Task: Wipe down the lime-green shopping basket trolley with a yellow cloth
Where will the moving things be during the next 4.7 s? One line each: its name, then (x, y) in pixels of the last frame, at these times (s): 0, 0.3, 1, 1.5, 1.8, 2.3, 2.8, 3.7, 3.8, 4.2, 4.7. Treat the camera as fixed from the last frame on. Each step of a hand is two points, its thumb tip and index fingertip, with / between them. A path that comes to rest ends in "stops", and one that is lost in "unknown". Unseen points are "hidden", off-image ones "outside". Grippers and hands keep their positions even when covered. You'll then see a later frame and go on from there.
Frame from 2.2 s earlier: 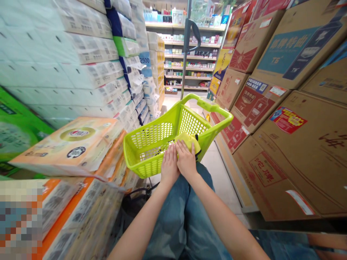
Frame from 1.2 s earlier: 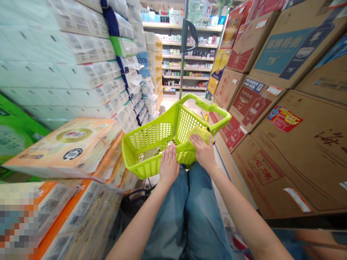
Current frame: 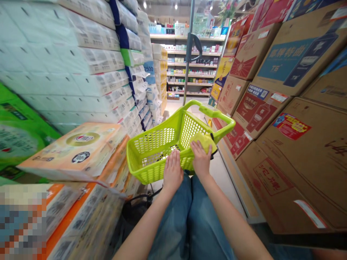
yellow cloth: (204, 143) (194, 146) (191, 149) (207, 142) (195, 145) (199, 146) (223, 131) (190, 148) (191, 148) (222, 133) (213, 136)
right hand: (197, 155)/(189, 143) (193, 158)/(183, 148) (185, 161)/(176, 151) (197, 153)/(190, 142) (193, 157)/(183, 148) (193, 158)/(185, 146) (218, 143)/(211, 131) (184, 160)/(177, 149) (186, 161)/(177, 151) (213, 144)/(207, 132) (209, 148)/(200, 137)

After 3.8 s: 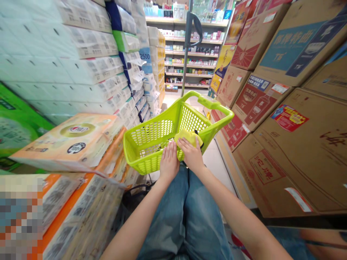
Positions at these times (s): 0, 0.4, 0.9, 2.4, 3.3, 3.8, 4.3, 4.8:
yellow cloth: (189, 139) (220, 125) (211, 128) (219, 124) (206, 133) (219, 122) (188, 138) (198, 135)
right hand: (184, 152)/(175, 142) (211, 135)/(205, 124) (207, 139)/(198, 128) (214, 135)/(207, 124) (198, 145)/(191, 132) (215, 135)/(206, 124) (188, 150)/(177, 140) (191, 147)/(184, 135)

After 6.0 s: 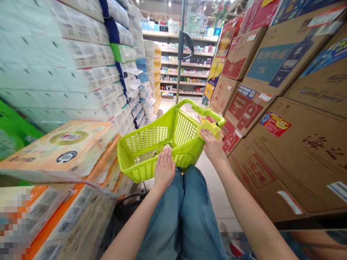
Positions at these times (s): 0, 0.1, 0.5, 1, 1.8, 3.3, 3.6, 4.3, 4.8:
yellow cloth: (210, 130) (207, 134) (183, 144) (201, 136) (190, 142) (184, 146) (200, 135) (191, 141) (187, 143)
right hand: (206, 142)/(198, 132) (199, 145)/(192, 134) (181, 157)/(171, 148) (193, 149)/(186, 138) (184, 155)/(176, 143) (178, 157)/(170, 146) (199, 148)/(189, 138) (191, 153)/(180, 143) (182, 156)/(174, 145)

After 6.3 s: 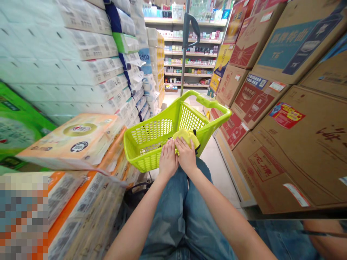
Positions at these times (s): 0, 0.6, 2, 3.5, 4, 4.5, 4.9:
yellow cloth: (186, 139) (195, 134) (189, 136) (232, 110) (225, 116) (232, 113) (224, 119)
left hand: (176, 154)/(175, 141) (177, 153)/(176, 139) (178, 153)/(174, 140) (203, 141)/(207, 124) stops
right hand: (179, 150)/(172, 140) (188, 145)/(180, 135) (183, 147)/(176, 137) (230, 120)/(223, 111) (218, 127)/(211, 117) (227, 124)/(222, 112) (222, 132)/(212, 120)

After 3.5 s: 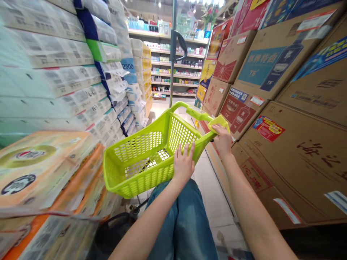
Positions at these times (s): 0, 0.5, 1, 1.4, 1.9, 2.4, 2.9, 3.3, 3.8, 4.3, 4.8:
yellow cloth: (220, 125) (213, 132) (220, 129) (212, 136) (207, 138) (206, 140) (212, 135) (218, 127) (212, 134) (205, 140) (209, 136)
right hand: (218, 135)/(210, 125) (206, 144)/(198, 133) (216, 140)/(210, 127) (211, 150)/(200, 138) (203, 151)/(192, 141) (201, 153)/(192, 141) (204, 149)/(195, 136) (218, 141)/(209, 129) (211, 148)/(199, 137) (200, 153)/(190, 142) (202, 150)/(194, 138)

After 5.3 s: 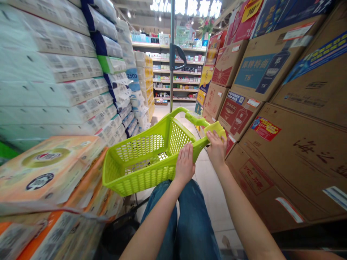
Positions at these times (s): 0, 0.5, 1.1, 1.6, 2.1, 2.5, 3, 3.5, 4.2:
yellow cloth: (216, 131) (217, 130) (218, 129) (214, 131) (206, 136) (208, 138) (215, 131) stops
right hand: (212, 143)/(205, 133) (214, 141)/(206, 131) (216, 139)/(207, 131) (212, 141)/(203, 134) (205, 148)/(194, 140) (200, 148)/(193, 139) (209, 141)/(202, 132) (214, 139)/(205, 131) (211, 140)/(204, 131)

